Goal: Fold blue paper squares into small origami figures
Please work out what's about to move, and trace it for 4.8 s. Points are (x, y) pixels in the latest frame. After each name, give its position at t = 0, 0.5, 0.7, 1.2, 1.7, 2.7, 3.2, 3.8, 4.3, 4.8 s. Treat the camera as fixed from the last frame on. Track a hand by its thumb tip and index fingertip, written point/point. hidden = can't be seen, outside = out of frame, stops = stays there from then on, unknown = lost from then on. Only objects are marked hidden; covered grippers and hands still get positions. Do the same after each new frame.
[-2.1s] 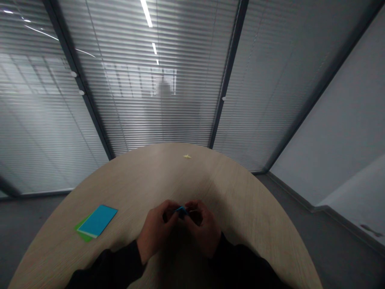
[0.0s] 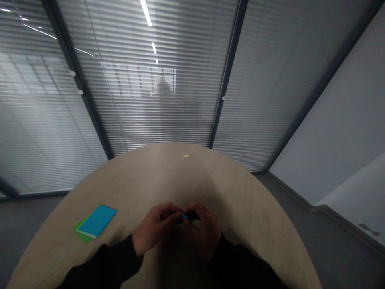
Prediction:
small folded blue origami paper: (185, 216) (183, 214) (182, 214) (181, 215) (181, 214) (183, 214) (180, 215) (177, 213) stops
right hand: (187, 218)/(184, 216) (183, 216)/(183, 215) (184, 216)/(184, 216) (184, 212)/(184, 214) (184, 209)/(183, 213) (180, 218)/(183, 208) (183, 219)/(182, 222) (185, 218)/(184, 217) (184, 215)/(185, 215) (184, 214)/(186, 214)

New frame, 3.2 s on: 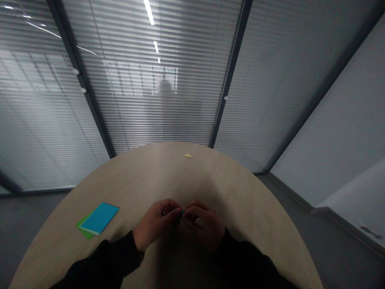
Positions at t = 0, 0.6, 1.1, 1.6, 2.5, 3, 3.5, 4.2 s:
left hand: (183, 209)/(181, 215) (184, 218)/(186, 211) (183, 217)/(186, 209) (184, 213)/(185, 209) (182, 212)/(184, 208) stops
right hand: (184, 218)/(183, 221) (186, 217)/(185, 217) (185, 214)/(186, 215) (185, 213)/(187, 213) (186, 212)/(187, 215) (186, 208)/(187, 215) (188, 205)/(186, 214) (187, 212)/(186, 213)

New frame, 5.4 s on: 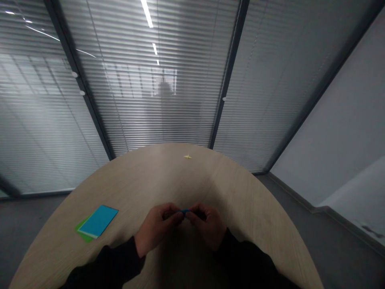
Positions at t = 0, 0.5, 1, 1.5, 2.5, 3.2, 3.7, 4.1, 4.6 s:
right hand: (187, 213)/(187, 216) (187, 214)/(186, 215) (192, 213)/(188, 214) (193, 213)/(190, 215) (186, 211)/(186, 209) (185, 211)/(186, 209) (188, 210)/(190, 206) (192, 208)/(194, 208) (189, 213)/(187, 213)

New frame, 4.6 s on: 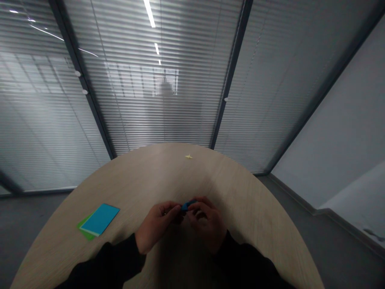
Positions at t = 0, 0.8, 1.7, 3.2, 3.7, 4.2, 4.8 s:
left hand: (182, 207)/(186, 213) (185, 211)/(190, 213) (185, 213)/(190, 212) (186, 213)/(186, 217) (187, 213)/(187, 216) (187, 214)/(188, 205) (186, 215)/(190, 206)

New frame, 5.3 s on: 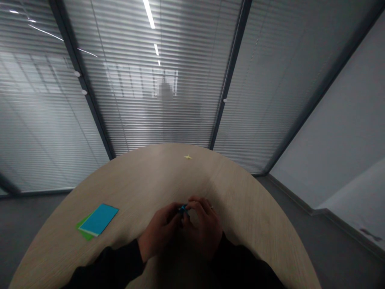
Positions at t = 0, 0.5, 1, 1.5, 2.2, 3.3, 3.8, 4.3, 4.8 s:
left hand: (184, 214)/(189, 211) (182, 214)/(187, 215) (181, 214)/(184, 217) (185, 215)/(187, 216) (181, 207)/(182, 219) (184, 215)/(185, 211) (185, 216)/(184, 214) stops

